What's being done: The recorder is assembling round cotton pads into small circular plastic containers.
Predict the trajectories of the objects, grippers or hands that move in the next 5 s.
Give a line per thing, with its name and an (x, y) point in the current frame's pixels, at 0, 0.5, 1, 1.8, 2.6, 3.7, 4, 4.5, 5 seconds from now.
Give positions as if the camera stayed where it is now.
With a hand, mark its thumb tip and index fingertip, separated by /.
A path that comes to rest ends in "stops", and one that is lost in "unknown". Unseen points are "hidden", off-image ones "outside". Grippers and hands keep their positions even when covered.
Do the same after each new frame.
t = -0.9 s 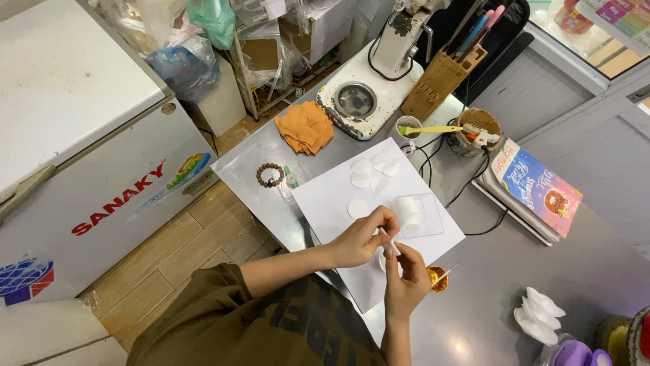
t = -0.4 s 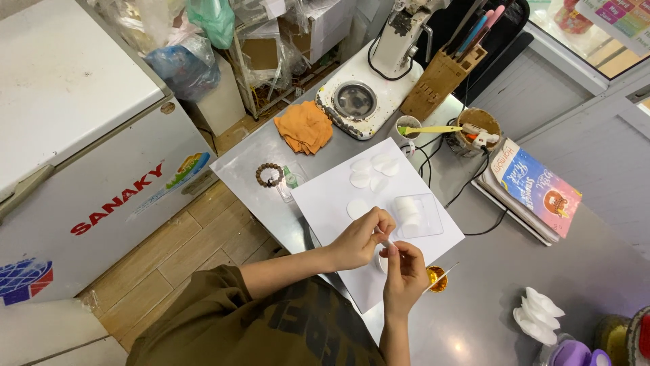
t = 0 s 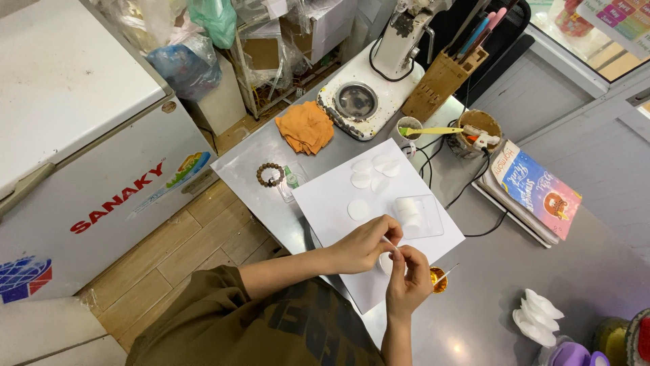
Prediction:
white round cotton pad: (391, 244) (389, 243) (388, 243) (396, 249) (396, 250) (382, 241) (343, 182) stops
left hand: (391, 247)/(395, 237) (391, 244)/(389, 231) (384, 241)/(384, 232) (393, 243)/(390, 235) (392, 239)/(381, 229) (376, 255)/(391, 226) (343, 200)/(354, 160) (363, 226)/(363, 198) (361, 221)/(367, 195)
right hand: (396, 251)/(400, 249) (393, 252)/(397, 248) (392, 250)/(395, 247) (403, 253)/(405, 250) (410, 256)/(410, 254) (390, 252)/(380, 243) (380, 256)/(371, 239) (370, 256)/(359, 244) (363, 254)/(353, 244)

